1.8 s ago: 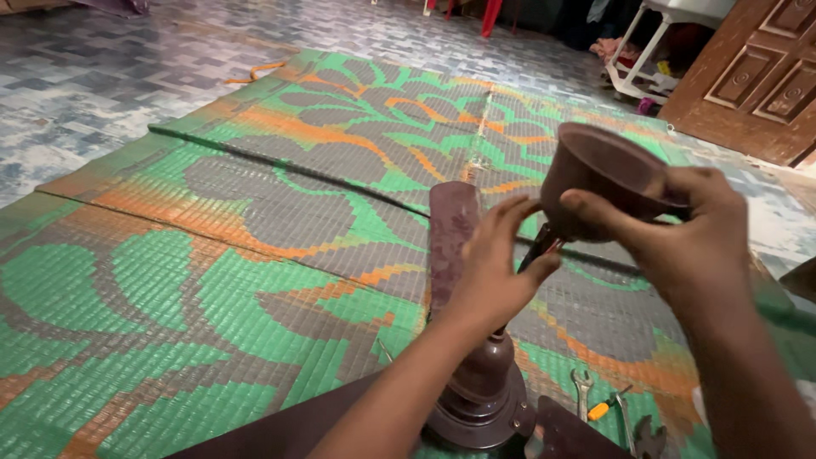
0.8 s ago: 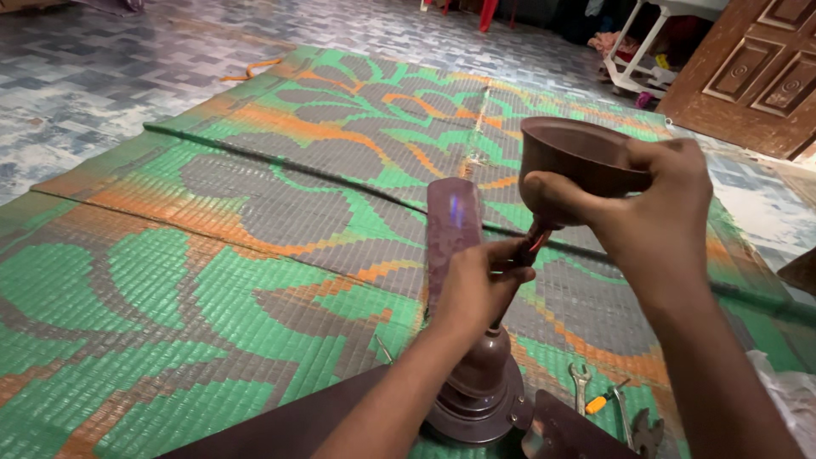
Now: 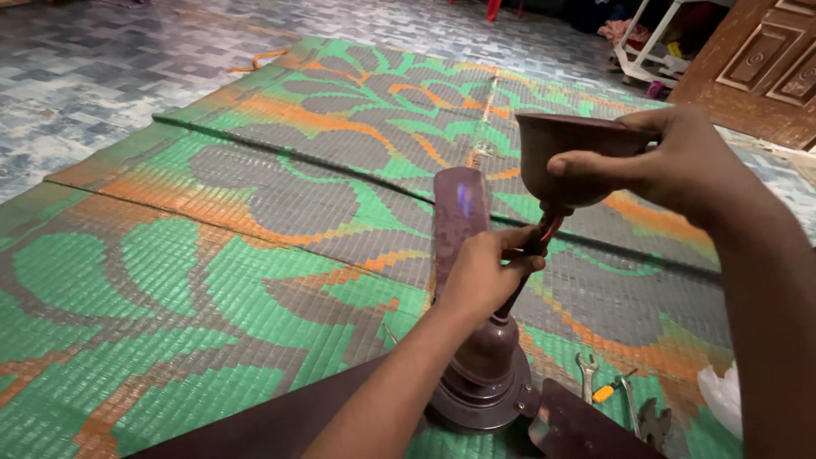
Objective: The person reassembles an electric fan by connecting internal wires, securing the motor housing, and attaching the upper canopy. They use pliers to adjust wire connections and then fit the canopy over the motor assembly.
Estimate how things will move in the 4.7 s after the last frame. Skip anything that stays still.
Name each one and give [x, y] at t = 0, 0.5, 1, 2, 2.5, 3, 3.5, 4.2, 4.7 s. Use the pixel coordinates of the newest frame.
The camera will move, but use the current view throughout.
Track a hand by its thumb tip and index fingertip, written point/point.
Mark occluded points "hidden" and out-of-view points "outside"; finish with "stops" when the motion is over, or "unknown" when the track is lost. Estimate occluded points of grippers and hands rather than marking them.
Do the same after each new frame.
brown cup-shaped upper canopy: [576, 156] [573, 151] [571, 174] [561, 196] [554, 205] [516, 280] [523, 282] [525, 274] [525, 274]
left hand: [540, 261]/[542, 234] [541, 257]/[539, 229] [537, 262]/[536, 236] [559, 244]/[489, 172] [555, 251]/[516, 185] [499, 344]/[476, 260] [497, 365]/[471, 284] [479, 374]/[461, 300] [490, 386]/[456, 299]
right hand: [565, 174]/[595, 162] [540, 188]/[604, 187] [553, 201]/[591, 198] [534, 238]/[607, 203] [532, 256]/[597, 200] [489, 310]/[561, 252] [498, 329]/[553, 280] [515, 338]/[548, 292] [503, 340]/[544, 292]

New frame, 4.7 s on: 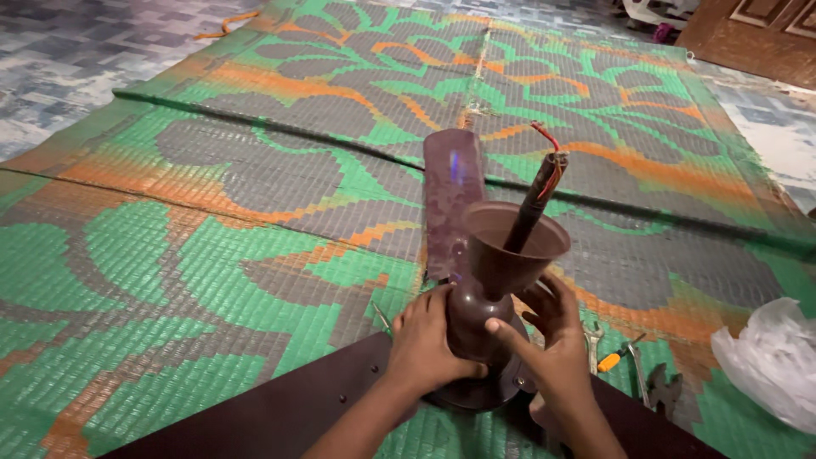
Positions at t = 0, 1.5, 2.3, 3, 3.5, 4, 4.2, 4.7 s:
brown cup-shaped upper canopy: [514, 249] [517, 218] [521, 246] [521, 209] stops
brown dome-shaped lower canopy: [479, 321] [484, 286] [479, 318] [483, 318] [473, 317] [481, 276] stops
brown three-blade ceiling fan: [478, 381] [478, 381] [478, 381] [478, 381] [478, 381] [478, 381] [478, 381] [472, 333]
left hand: [483, 373]/[444, 283] [468, 309]/[453, 250] [453, 337]/[448, 284] [452, 338]/[449, 292] [439, 334]/[435, 294] [402, 442]/[365, 330] [397, 436]/[367, 329] [397, 384]/[391, 298]
right hand: [492, 325]/[536, 270] [493, 318]/[525, 261] [482, 349]/[510, 284] [480, 346]/[514, 284] [474, 348]/[524, 287] [539, 431]/[562, 328] [551, 448]/[558, 353] [536, 405]/[557, 329]

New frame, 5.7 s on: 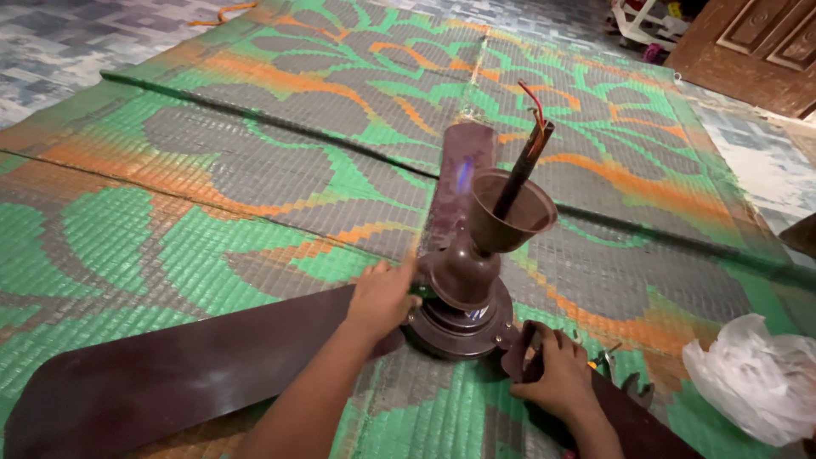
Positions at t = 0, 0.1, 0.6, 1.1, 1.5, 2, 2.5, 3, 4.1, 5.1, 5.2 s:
green-handled screwdriver: [417, 288] [411, 285] [383, 270] [355, 256] [317, 254] stops
left hand: [416, 303]/[415, 262] [406, 308]/[425, 279] [394, 315]/[413, 310] [344, 276]/[355, 265] [334, 316]/[318, 285] [315, 373]/[316, 277] [316, 377]/[314, 280] [302, 359]/[323, 271] [302, 353]/[324, 264] [306, 354]/[329, 266] [306, 349]/[331, 265]
right hand: [515, 394]/[538, 323] [515, 394]/[539, 323] [518, 396]/[541, 325] [514, 395]/[538, 321] [516, 399]/[569, 335] [503, 401]/[553, 336] [438, 352]/[445, 351] [435, 359]/[435, 345] [444, 315]/[500, 268] [466, 348]/[458, 345] [466, 348]/[458, 347]

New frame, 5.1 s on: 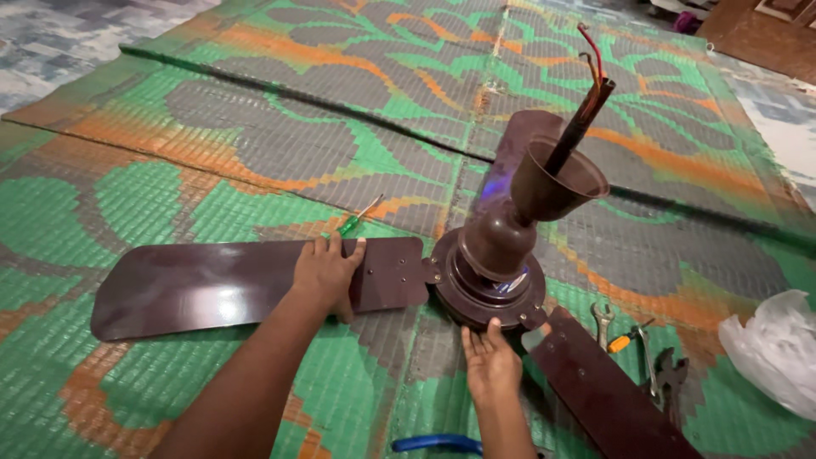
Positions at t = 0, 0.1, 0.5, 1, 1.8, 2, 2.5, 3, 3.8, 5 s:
left hand: [341, 324]/[361, 238] [340, 319]/[363, 237] [337, 318]/[364, 235] [340, 320]/[359, 238] [339, 331]/[353, 244] [341, 332]/[355, 244] [336, 328]/[359, 245] [342, 322]/[355, 239] [406, 327]/[408, 279] [467, 181]/[439, 263]
right hand: [496, 321]/[487, 319] [496, 322]/[487, 321] [490, 328]/[486, 325] [476, 333]/[488, 328] [474, 330]/[485, 321] [465, 328]/[485, 311] [481, 311]/[480, 306] [477, 313]/[461, 328] [534, 329]/[549, 304] outside/[765, 354]

